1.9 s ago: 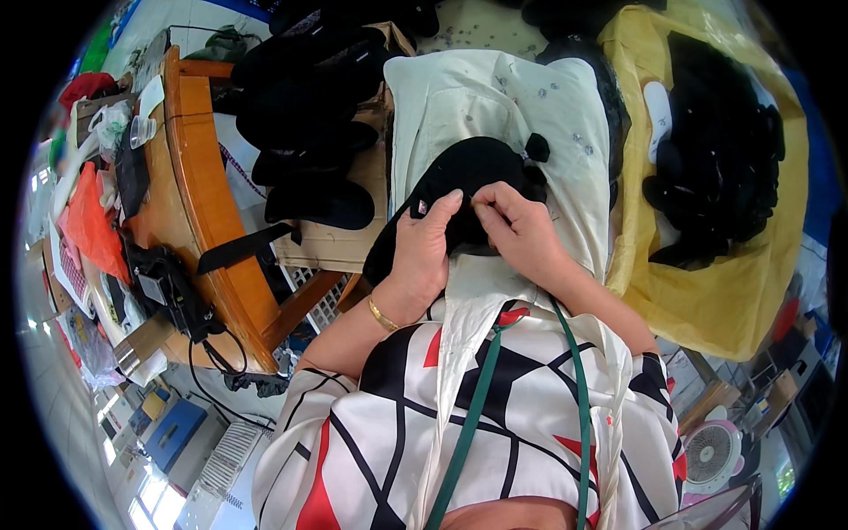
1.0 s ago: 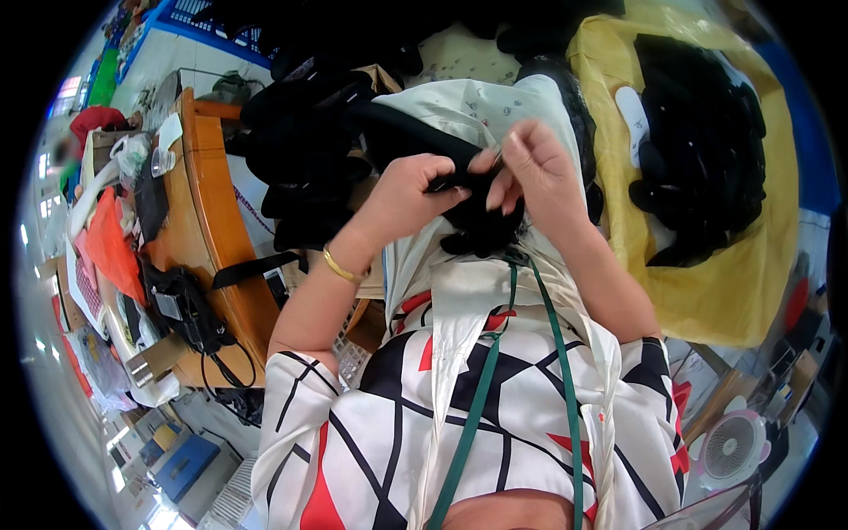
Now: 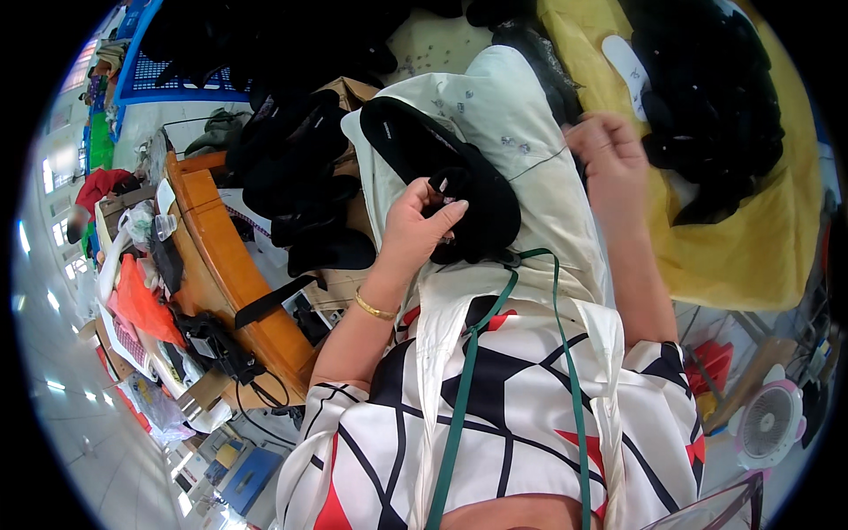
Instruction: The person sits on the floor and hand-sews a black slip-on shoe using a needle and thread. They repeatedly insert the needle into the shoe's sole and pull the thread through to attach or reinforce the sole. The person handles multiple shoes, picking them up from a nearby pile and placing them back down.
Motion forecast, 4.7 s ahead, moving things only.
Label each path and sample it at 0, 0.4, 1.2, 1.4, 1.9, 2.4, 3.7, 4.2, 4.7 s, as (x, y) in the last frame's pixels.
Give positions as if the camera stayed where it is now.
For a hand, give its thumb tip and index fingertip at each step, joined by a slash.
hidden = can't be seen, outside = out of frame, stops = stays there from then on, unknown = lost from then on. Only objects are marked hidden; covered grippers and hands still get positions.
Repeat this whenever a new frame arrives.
black slip-on shoe: (444, 172) (433, 168) (433, 163) (431, 163) (431, 158) (430, 161) (444, 165) stops
sewing needle with black thread: (572, 126) (464, 204) (471, 207) (484, 207) (493, 201) (481, 178) (482, 187) (657, 151) (641, 128)
small black bow with rhinestone: (444, 187) (454, 203) (465, 208) (484, 206) (493, 196) (487, 205) (448, 227) (444, 243) (444, 240)
left hand: (461, 197)/(455, 197) (444, 200)/(454, 198) (453, 205)/(455, 198) (472, 213)/(471, 202) (482, 213)/(482, 204) (479, 212)/(481, 205) (452, 236)/(453, 221) (439, 247)/(450, 229) (439, 245)/(447, 227)
right hand: (589, 124)/(584, 116) (486, 210)/(478, 203) (490, 212)/(486, 209) (494, 214)/(494, 216) (496, 212)/(489, 197) (509, 182)/(484, 162) (494, 182)/(489, 198) (675, 151)/(660, 164) (655, 135)/(641, 131)

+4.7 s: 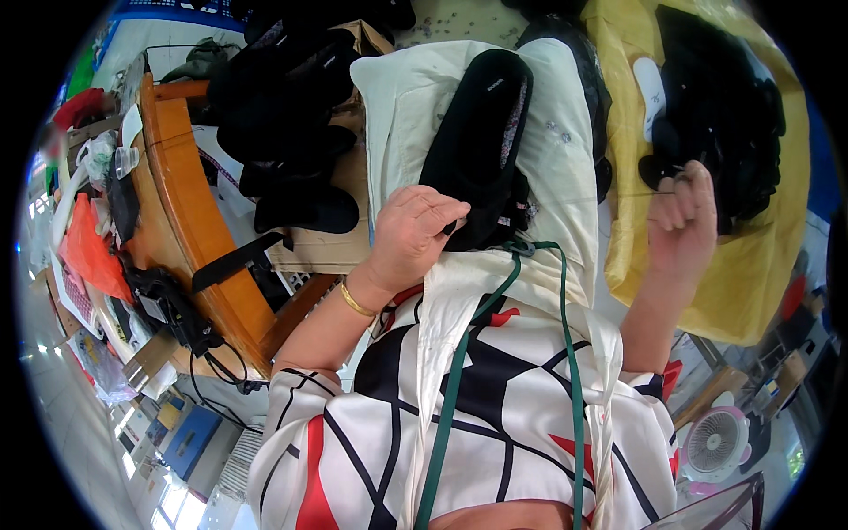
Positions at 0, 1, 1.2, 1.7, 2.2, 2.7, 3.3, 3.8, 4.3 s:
sewing needle with black thread: (689, 168) (479, 208) (479, 208) (472, 208) (455, 202) (453, 191) (652, 88) (479, 209) (476, 216)
right hand: (699, 179)/(688, 171) (502, 223)/(494, 212) (504, 223)/(494, 213) (492, 217)/(488, 209) (481, 199)/(482, 188) (462, 193)/(471, 187) (656, 97)/(633, 99) (495, 215)/(492, 207) (497, 225)/(490, 218)

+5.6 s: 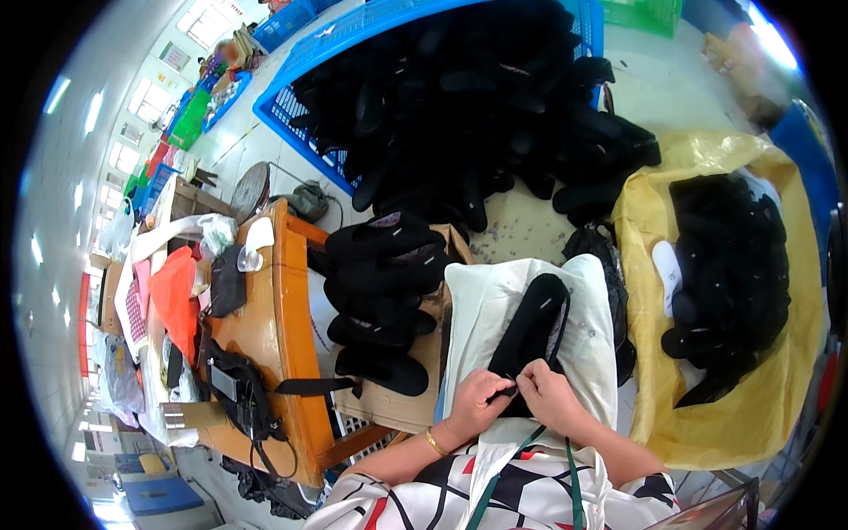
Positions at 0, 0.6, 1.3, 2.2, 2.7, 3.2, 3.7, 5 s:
black slip-on shoe: (529, 339) (531, 339) (526, 350) (525, 344) (489, 312) (499, 356) stops
sewing needle with black thread: (517, 380) (509, 380) (561, 263) (634, 265) (666, 313) (604, 319) (489, 304) (531, 322)
small black bow with rhinestone: (509, 390) (512, 390) (515, 391) (520, 382) (466, 327) (476, 327) (485, 333) (487, 327)
left hand: (509, 395)/(511, 385) (504, 401)/(510, 391) (505, 398)/(512, 388) (505, 401)/(476, 399) (435, 291)/(438, 279) (473, 315)/(455, 314) (484, 342)/(474, 332) (481, 322)/(485, 334)
right hand: (521, 378)/(528, 377) (516, 379)/(524, 378) (569, 267)/(557, 281) (643, 276)/(634, 265) (683, 312)/(670, 324) (613, 312)/(605, 316) (495, 334)/(492, 323) (532, 327)/(544, 326)

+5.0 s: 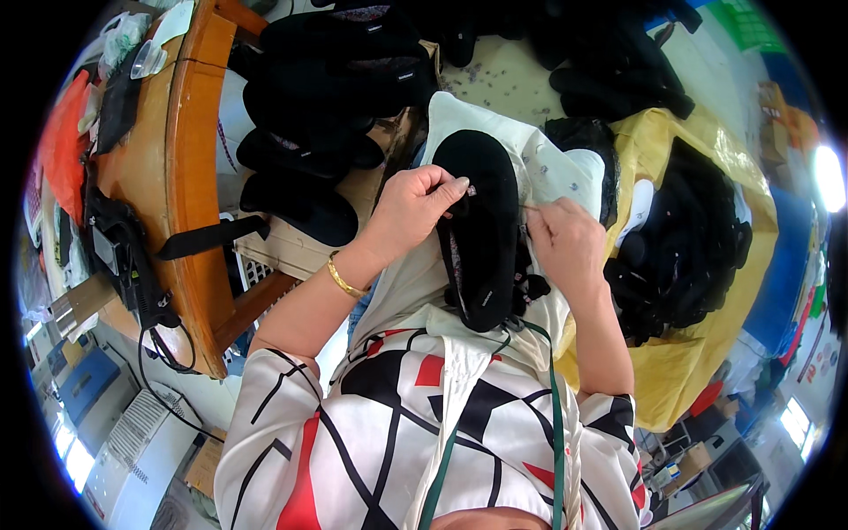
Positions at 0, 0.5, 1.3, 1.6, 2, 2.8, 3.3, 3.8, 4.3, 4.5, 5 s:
sewing needle with black thread: (527, 207) (560, 210) (543, 272) (527, 283) (538, 385) (531, 447) (473, 201) (465, 203) (464, 193) stops
small black bow with rhinestone: (470, 191) (466, 193) (464, 197) (475, 191) (466, 186) (450, 177) (455, 186) (456, 189) stops
left hand: (466, 183)/(461, 198) (464, 182)/(451, 189) (466, 182)/(444, 181) (479, 183)/(461, 180) (492, 194)/(455, 174) (455, 179)/(437, 186) (457, 178)/(444, 187) (458, 180)/(446, 190) (458, 178)/(451, 186) stops
right hand: (529, 214)/(540, 218) (569, 194)/(548, 232) (545, 256)/(524, 282) (484, 300)/(482, 288) (526, 420)/(527, 419) (537, 445)/(530, 443) (478, 223)/(476, 221) (475, 216)/(473, 215) (464, 211)/(474, 206) (471, 213)/(477, 208) (477, 212)/(479, 205)

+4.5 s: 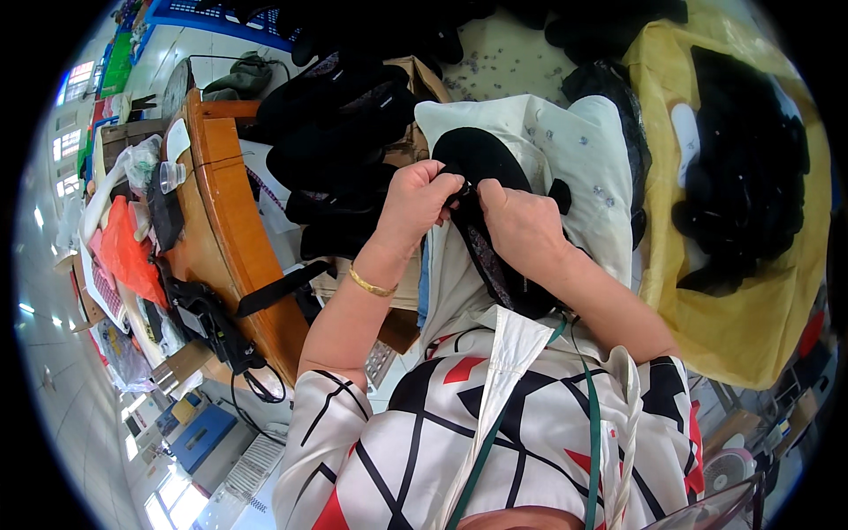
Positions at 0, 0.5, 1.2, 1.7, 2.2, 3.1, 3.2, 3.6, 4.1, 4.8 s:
sewing needle with black thread: (476, 188) (477, 188) (478, 187) (477, 186) (483, 179) (562, 128) (621, 115) (539, 143) (494, 134) (562, 150)
small black bow with rhinestone: (465, 187) (468, 188) (466, 186) (466, 187) (468, 186) (464, 191) (462, 185) (484, 185) (466, 184) hidden
left hand: (461, 177)/(457, 186) (462, 178)/(458, 187) (462, 175)/(458, 185) (461, 174)/(458, 185) (454, 173)/(457, 177) (478, 202)/(459, 185) (469, 200)/(453, 180) (468, 209)/(489, 184) (476, 202)/(463, 167) (509, 169)/(529, 147)
right hand: (489, 206)/(492, 199) (494, 203)/(493, 196) (493, 198)/(491, 188) (490, 193)/(494, 188) (490, 184)/(494, 174) (566, 121)/(557, 131) (632, 114)/(626, 120) (553, 162)/(544, 148) (494, 120)/(474, 141) (602, 147)/(584, 191)

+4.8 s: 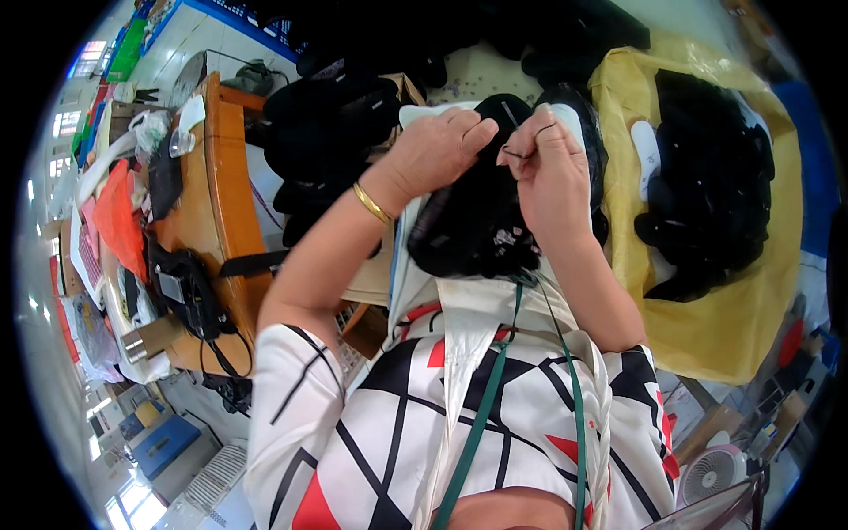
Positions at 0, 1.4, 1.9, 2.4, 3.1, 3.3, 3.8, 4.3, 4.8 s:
black slip-on shoe: (470, 192) (474, 268) (474, 265) stops
sewing needle with black thread: (510, 115) (529, 252) (503, 263) (492, 232) (569, 236) (568, 235) (533, 401) (497, 259) (488, 228)
left hand: (475, 152)/(490, 129) (494, 237)/(488, 229) (487, 235)/(484, 240) (487, 230)/(482, 233) (482, 230)/(478, 224) (490, 234)/(489, 219) (494, 226)/(480, 220) (486, 234)/(480, 238) (487, 232)/(485, 235)
right hand: (541, 113)/(529, 145) (535, 258)/(536, 258) (518, 279)/(512, 271) (505, 238)/(503, 232) (570, 233)/(567, 239) (569, 235)/(566, 239) (540, 405)/(538, 397) (504, 266)/(504, 263) (497, 232)/(498, 229)

